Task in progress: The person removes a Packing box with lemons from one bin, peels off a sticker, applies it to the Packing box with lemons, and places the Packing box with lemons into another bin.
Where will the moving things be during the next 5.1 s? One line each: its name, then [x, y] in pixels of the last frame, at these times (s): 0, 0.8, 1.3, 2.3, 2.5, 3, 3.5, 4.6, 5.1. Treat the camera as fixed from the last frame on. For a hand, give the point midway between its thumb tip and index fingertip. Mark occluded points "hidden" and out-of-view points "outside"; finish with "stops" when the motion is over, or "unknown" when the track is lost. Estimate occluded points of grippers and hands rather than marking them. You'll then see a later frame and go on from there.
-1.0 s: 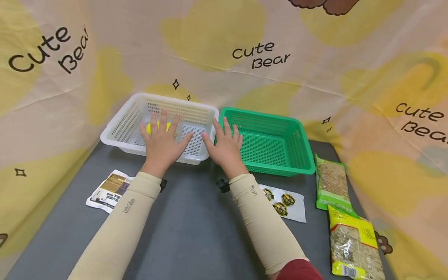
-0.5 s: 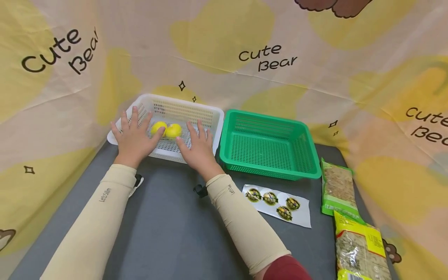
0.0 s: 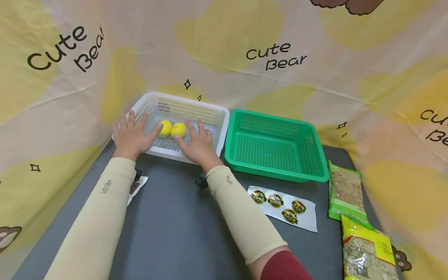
clear plastic box with two lemons: [170, 130] [170, 129] [170, 129] [173, 125] [174, 124] [175, 122] [178, 117] [188, 110] [204, 115]
right hand: [178, 128] [180, 127] [178, 129] [188, 120] [189, 121] [191, 118] [197, 113] [206, 110] [226, 117]

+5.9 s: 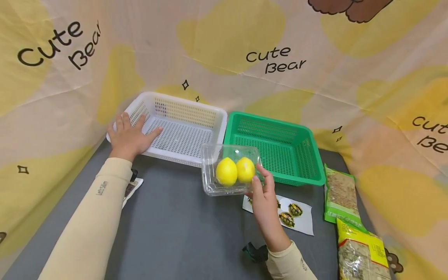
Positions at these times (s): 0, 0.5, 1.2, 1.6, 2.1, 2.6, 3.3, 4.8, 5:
clear plastic box with two lemons: [230, 170] [222, 200] [212, 202] [209, 202] [208, 202] [208, 201] [213, 202] stops
right hand: [254, 170] [245, 200] [231, 202] [226, 203] [225, 202] [225, 202] [275, 196] [260, 201] [260, 202]

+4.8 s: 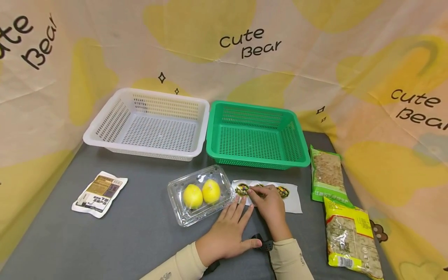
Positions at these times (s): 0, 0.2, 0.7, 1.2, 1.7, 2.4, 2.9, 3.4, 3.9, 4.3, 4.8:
round black and gold sticker: [242, 190] [242, 190] [243, 190] [245, 190] [264, 183] [261, 179] [212, 185] [205, 187] stops
left hand: [254, 223] [254, 224] [254, 226] [254, 227] [253, 227] [258, 225] [202, 182] [197, 187] stops
right hand: [247, 190] [247, 191] [248, 191] [250, 192] [265, 187] [264, 182] [218, 185] [208, 185] [212, 178] [208, 179] [204, 184]

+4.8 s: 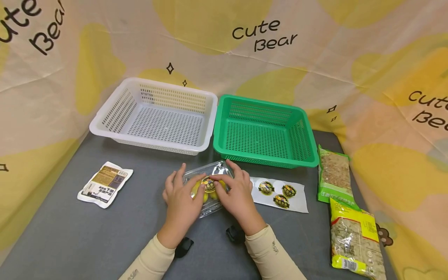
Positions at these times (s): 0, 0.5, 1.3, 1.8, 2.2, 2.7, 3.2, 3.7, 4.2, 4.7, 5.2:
clear plastic box with two lemons: [206, 187] [207, 187] [205, 188] [207, 189] [206, 190] [208, 191] [208, 191] [208, 192] [223, 151] [252, 124] [253, 134]
round black and gold sticker: [209, 185] [208, 185] [208, 185] [210, 185] [210, 185] [212, 187] [211, 186] [210, 186] [227, 144] [256, 118] [259, 129]
left hand: [201, 181] [201, 181] [189, 176] [190, 186] [191, 185] [191, 186] [191, 187] [188, 187] [202, 143] [239, 112] [247, 121]
right hand: [210, 181] [208, 182] [208, 184] [277, 154] [304, 132] stops

